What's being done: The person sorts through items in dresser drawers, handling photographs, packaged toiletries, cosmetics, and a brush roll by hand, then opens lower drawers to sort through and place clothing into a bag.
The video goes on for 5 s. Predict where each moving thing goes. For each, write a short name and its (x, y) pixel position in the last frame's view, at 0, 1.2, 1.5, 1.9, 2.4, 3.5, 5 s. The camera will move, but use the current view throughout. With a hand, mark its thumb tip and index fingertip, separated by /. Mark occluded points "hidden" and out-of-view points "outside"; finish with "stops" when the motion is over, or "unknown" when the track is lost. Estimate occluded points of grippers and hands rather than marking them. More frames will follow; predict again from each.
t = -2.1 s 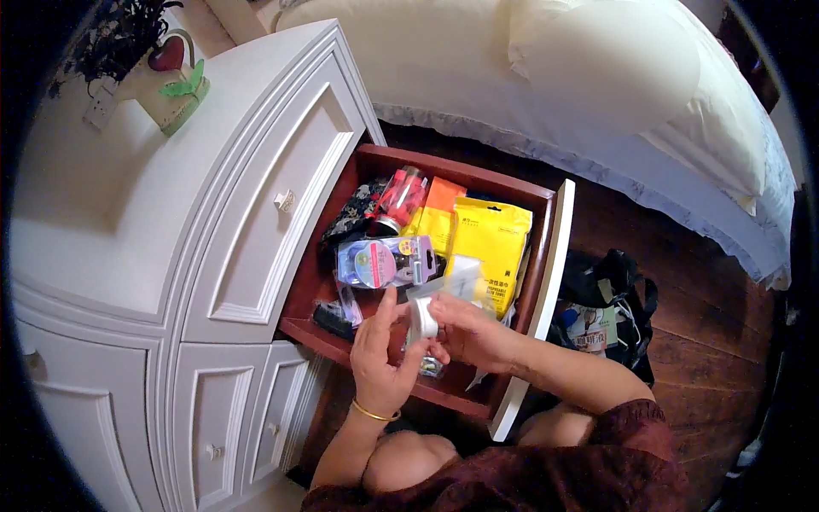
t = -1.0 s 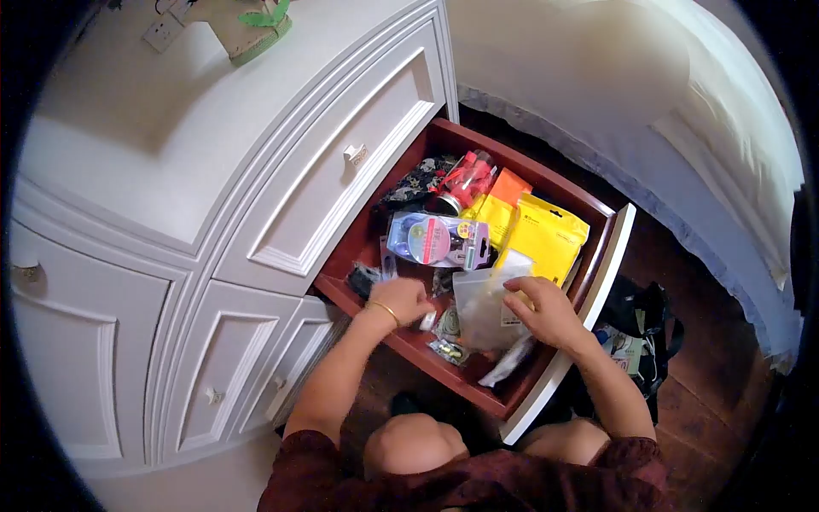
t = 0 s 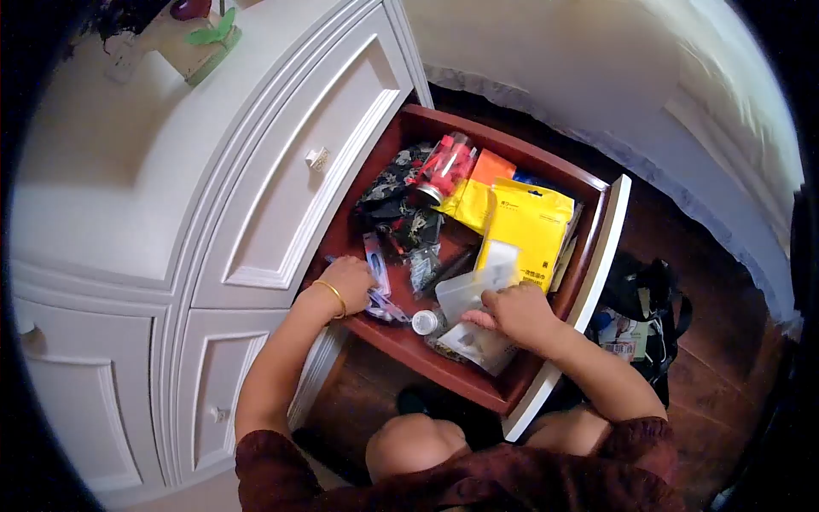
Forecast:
purple blister pack: (377, 302) (439, 296) stops
black and orange cartridge: (412, 230) (412, 230) (420, 244) (397, 238) (404, 273) (387, 275) (344, 282)
left hand: (361, 292)/(377, 285) (404, 230)/(404, 222) (403, 249)/(410, 232) (370, 228)/(383, 212) (385, 252)/(413, 253) (381, 246)/(403, 257) (409, 233)/(409, 225)

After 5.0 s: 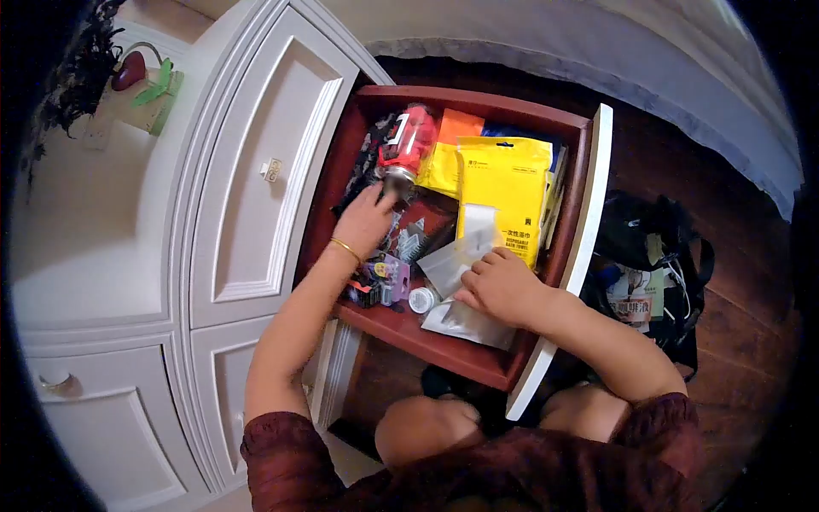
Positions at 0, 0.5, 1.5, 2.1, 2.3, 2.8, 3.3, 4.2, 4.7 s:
clear jar of red items: (407, 143) (395, 155) (402, 230) (399, 219) (376, 226) stops
black floral brush roll: (369, 156) (361, 141) (356, 168) (356, 168) (356, 168) (356, 168) (356, 168) (405, 194) (459, 224)
frosted UPLUS pouch: (454, 266) (452, 269) (448, 265) (441, 341) stops
large yellow packet: (503, 195) (503, 195) (503, 195) (473, 226) (455, 211) (450, 227) (456, 227) (456, 265) (456, 265)
left hand: (385, 214)/(385, 206) (361, 185)/(363, 171) (404, 279)/(383, 219) (411, 235)/(380, 178) (417, 240)/(380, 183) (445, 267)/(432, 209) (478, 241)/(484, 210) (415, 303)/(423, 276) (444, 255)/(419, 229)
right hand: (460, 297)/(475, 286) (459, 298)/(474, 285) (453, 297)/(469, 287) (457, 270)/(444, 197) (439, 252)/(426, 200) (536, 195)/(540, 189) (457, 248)/(434, 204) (423, 183)/(395, 197) (467, 214)/(461, 204)

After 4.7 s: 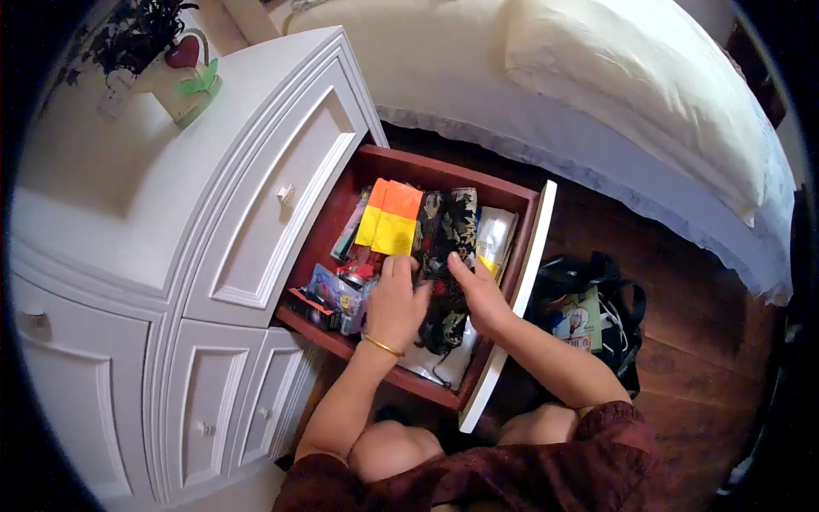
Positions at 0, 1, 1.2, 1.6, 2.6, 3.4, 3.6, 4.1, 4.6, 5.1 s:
black floral brush roll: (444, 262) (366, 287) (397, 268) (400, 269) (395, 274) (382, 291) (380, 286) (426, 283) (422, 282) (425, 271)
left hand: (429, 286)/(412, 263) (291, 299)/(315, 275) (285, 294)/(311, 269) (282, 298)/(308, 273) (319, 276)/(342, 254) (327, 272)/(353, 257) (345, 272)/(359, 255) (438, 289)/(446, 272) (405, 333)/(417, 300) (415, 294)/(387, 276)
right hand: (452, 254)/(443, 250) (416, 272)/(406, 267) (472, 242)/(459, 245) (483, 241)/(469, 244) (467, 268)/(460, 230) (417, 362)/(415, 353) (415, 366)/(409, 367) (417, 375)/(405, 370) (440, 340)/(438, 333) (433, 300)/(447, 287)

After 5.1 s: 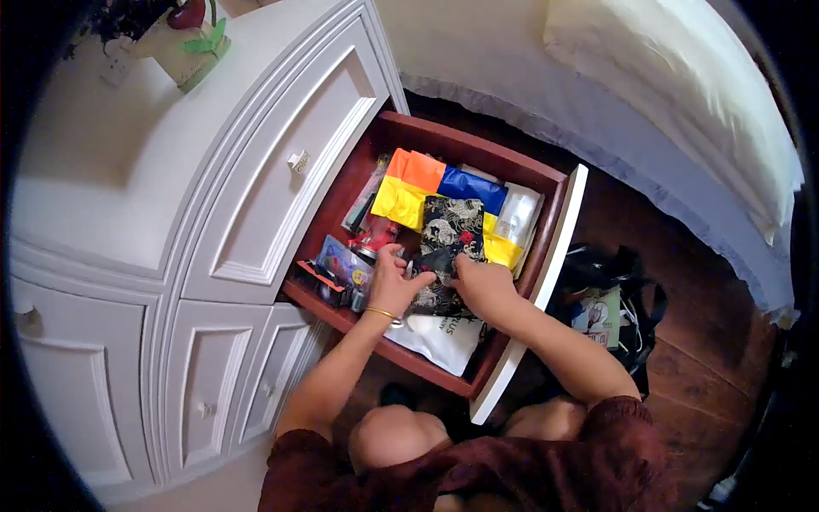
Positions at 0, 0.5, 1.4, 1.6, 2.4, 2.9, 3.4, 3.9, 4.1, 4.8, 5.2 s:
black floral brush roll: (447, 253) (420, 234) (326, 195) (326, 195) hidden hidden hidden hidden hidden hidden hidden
orange and yellow packets: (408, 187) (408, 187) (410, 174) (374, 157) hidden hidden hidden hidden hidden hidden hidden
white drawer with red-brown interior: (435, 253) (435, 253) (436, 252) (414, 238) (352, 211) (363, 215) stops
wide white drawer with red-brown interior: (271, 381) (271, 381) (271, 381) (271, 381) (271, 381) (277, 383) (286, 401) (311, 433) (314, 424) (324, 402) (324, 402)
zip bag with black fabric: hidden hidden hidden hidden hidden hidden (278, 480) (278, 480) (278, 480) (332, 444) (330, 446)
clear bag of dark and tan hosiery: hidden hidden hidden hidden hidden hidden hidden (236, 460) (236, 460) (236, 460) (247, 428)
left hand: (432, 275)/(403, 253) (418, 266)/(396, 227) (418, 234)/(420, 194) (394, 206)/(382, 174) (303, 462)/(311, 454) (286, 401)/(264, 396) (311, 429)/(297, 421) (342, 510)/(337, 496) (294, 470)/(271, 453) (341, 455)/(336, 444) (298, 429)/(263, 412)
right hand: (450, 283)/(466, 269) (448, 283)/(453, 250) (525, 292)/(539, 250) (472, 277)/(484, 228) (341, 270)/(330, 228) (329, 274)/(324, 260) (329, 369)/(301, 354) (368, 455)/(363, 442) (368, 451)/(374, 440) (364, 438)/(376, 433) (365, 439)/(376, 433)

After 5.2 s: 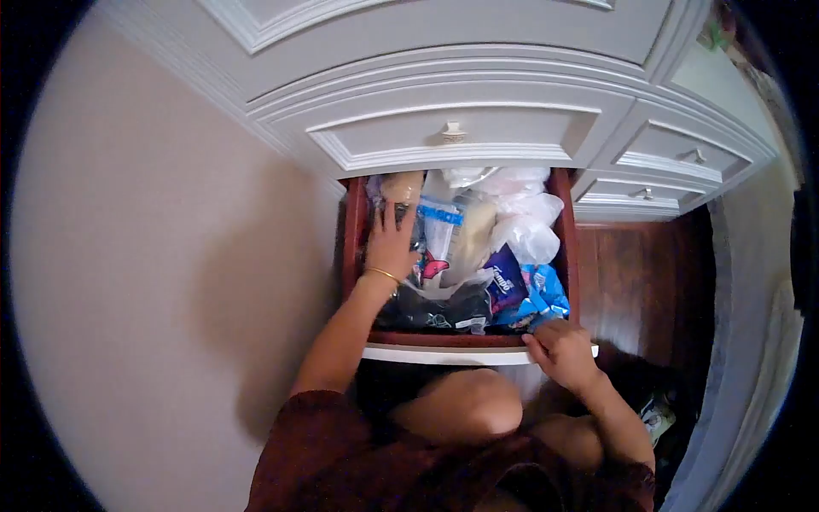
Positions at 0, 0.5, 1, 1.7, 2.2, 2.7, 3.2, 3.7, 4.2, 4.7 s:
wide white drawer with red-brown interior: (461, 262) (461, 262) (461, 262) (461, 262) (461, 262) (461, 262) (476, 283) (445, 204) (445, 305) hidden
wide white clothes drawer: (453, 131) (453, 131) (453, 131) (453, 131) (453, 131) (453, 131) (453, 131) (453, 131) (452, 165) (482, 302)
clear bag of dark and tan hosiery: (401, 201) (388, 212) (390, 206) (390, 206) (390, 206) (390, 206) (390, 206) hidden hidden hidden
white plastic bag: (525, 218) (525, 218) (525, 218) (533, 199) (514, 215) (523, 218) (523, 218) hidden hidden hidden
left hand: (416, 254)/(411, 204) (373, 222)/(390, 190) (426, 223)/(453, 189) (551, 268)/(569, 234) (476, 233)/(485, 213) (510, 226)/(517, 200) (456, 358)/(463, 340) (427, 221)/(413, 200) (409, 314)/(401, 281) (442, 474)/(426, 466)
right hand: (529, 341)/(543, 345) (531, 342)/(543, 346) (532, 341)/(544, 344) (533, 341)/(542, 343) (523, 337)/(531, 303) (528, 336)/(540, 298) (535, 370)/(525, 362) (510, 219)/(496, 172) (456, 245)/(456, 232) (573, 507)/(572, 497)

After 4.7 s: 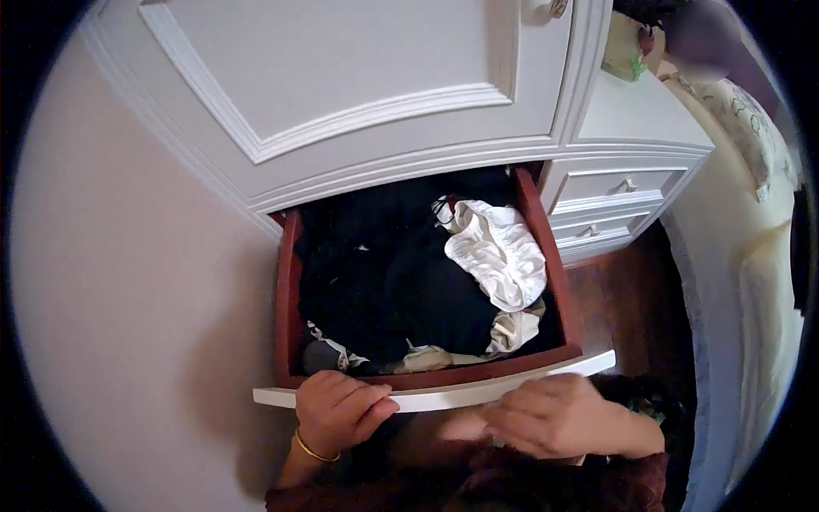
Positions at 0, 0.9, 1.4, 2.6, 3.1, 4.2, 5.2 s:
white satin garment: (496, 252) (487, 221) (438, 280) stops
black garment: (429, 292) (430, 237) (427, 305) hidden hidden hidden hidden
red bra top: hidden (541, 285) (541, 285) (524, 299) (440, 216) (627, 261) (610, 298)
left hand: (396, 402)/(383, 392) (389, 218)/(428, 197) (410, 334)/(438, 289) (505, 295)/(514, 276) (373, 165)/(397, 153) (549, 204)/(567, 160) (579, 277)/(579, 240)
right hand: (503, 435)/(494, 417) (523, 409)/(539, 383) (523, 407)/(538, 381) (522, 416)/(544, 394) (523, 414)/(543, 392) (701, 236)/(673, 234) (679, 255)/(672, 254)

